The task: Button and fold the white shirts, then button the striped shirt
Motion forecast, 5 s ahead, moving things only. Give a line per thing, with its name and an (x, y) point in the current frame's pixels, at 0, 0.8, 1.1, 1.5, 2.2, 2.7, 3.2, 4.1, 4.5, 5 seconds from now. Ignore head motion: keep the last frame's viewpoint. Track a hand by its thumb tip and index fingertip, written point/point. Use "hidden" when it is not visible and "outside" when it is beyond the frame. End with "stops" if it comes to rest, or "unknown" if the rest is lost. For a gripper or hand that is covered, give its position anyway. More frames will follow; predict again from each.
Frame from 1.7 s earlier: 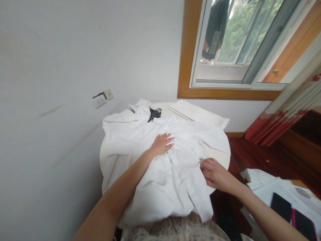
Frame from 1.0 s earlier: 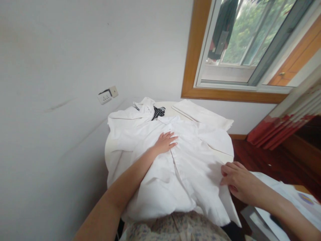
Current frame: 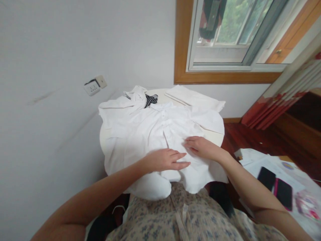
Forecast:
left hand: (176, 163)/(188, 165) (164, 144)/(165, 134) (164, 148)/(165, 138) (159, 162)/(161, 147) (161, 162)/(161, 149) (164, 117)/(164, 113) (164, 120)/(164, 115) (160, 118)/(162, 116) (160, 118)/(161, 117) (157, 116)/(158, 116)
right hand: (190, 149)/(184, 148) (168, 128)/(166, 120) (165, 124)/(167, 117) (167, 125)/(168, 119) (164, 125)/(167, 119) (166, 122)/(167, 116) (165, 123)/(166, 117) (166, 117)/(163, 114) stops

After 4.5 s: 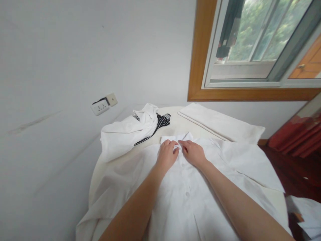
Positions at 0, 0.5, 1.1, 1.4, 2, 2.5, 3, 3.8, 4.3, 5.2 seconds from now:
right hand: (184, 147)/(179, 142) (183, 147)/(180, 143) (184, 149)/(182, 146) (186, 144)/(187, 142) (184, 147)/(183, 142) (181, 148)/(182, 149) (184, 148)/(183, 148) (185, 147)/(182, 146) stops

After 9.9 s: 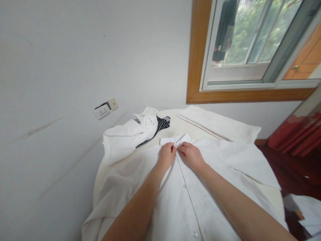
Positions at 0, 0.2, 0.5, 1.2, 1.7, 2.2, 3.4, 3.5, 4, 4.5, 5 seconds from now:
white button-up shirt: (186, 192) (186, 192) (186, 193) (186, 193) (186, 193) (186, 193) (183, 184) (181, 179) (178, 179) (179, 184) (185, 191)
left hand: (173, 147)/(175, 148) (175, 147)/(175, 150) (175, 147)/(175, 150) (176, 149)/(177, 149) (176, 148)/(177, 147) (168, 143)/(168, 143) (155, 134)/(154, 134) (155, 131)/(156, 130) (160, 132)/(162, 130) (172, 144)/(174, 138) (174, 148)/(173, 140)
right hand: (180, 150)/(178, 152) (180, 149)/(178, 151) (180, 150)/(178, 152) (181, 146)/(180, 149) (181, 146)/(180, 148) (187, 141)/(184, 141) (190, 131)/(188, 129) (189, 130)/(187, 128) (186, 128)/(184, 127) (177, 147)/(177, 140) (179, 155)/(178, 145)

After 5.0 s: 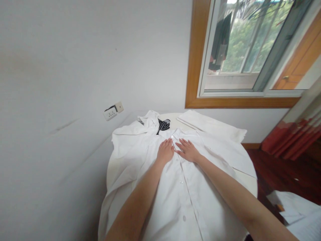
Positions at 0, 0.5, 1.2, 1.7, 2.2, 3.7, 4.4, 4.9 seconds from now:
left hand: (173, 146)/(173, 140) (172, 147)/(173, 140) (170, 145)/(172, 145) stops
right hand: (177, 151)/(176, 143) (176, 151)/(175, 145) (177, 147)/(177, 147) (178, 145)/(176, 147) (178, 146)/(176, 146) (175, 147)/(174, 146) stops

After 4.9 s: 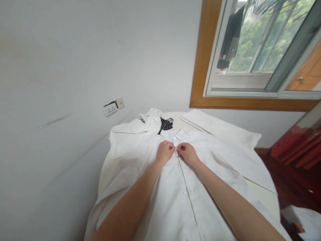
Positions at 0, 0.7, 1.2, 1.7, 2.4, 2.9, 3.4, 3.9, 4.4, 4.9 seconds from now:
left hand: (173, 147)/(174, 149) (174, 148)/(174, 149) (173, 148)/(174, 149) (174, 149)/(174, 148) (173, 146)/(173, 147) (173, 147)/(174, 146) (173, 149)/(177, 144) (174, 149)/(177, 141) (175, 145)/(177, 141) (178, 161)/(179, 160)
right hand: (177, 150)/(177, 150) (179, 150)/(177, 149) (178, 147)/(177, 152) (180, 147)/(178, 150) (180, 148)/(177, 149) (180, 149)/(176, 149) (187, 145)/(183, 144) (181, 154)/(185, 144) (181, 151)/(185, 142) (185, 161)/(183, 160)

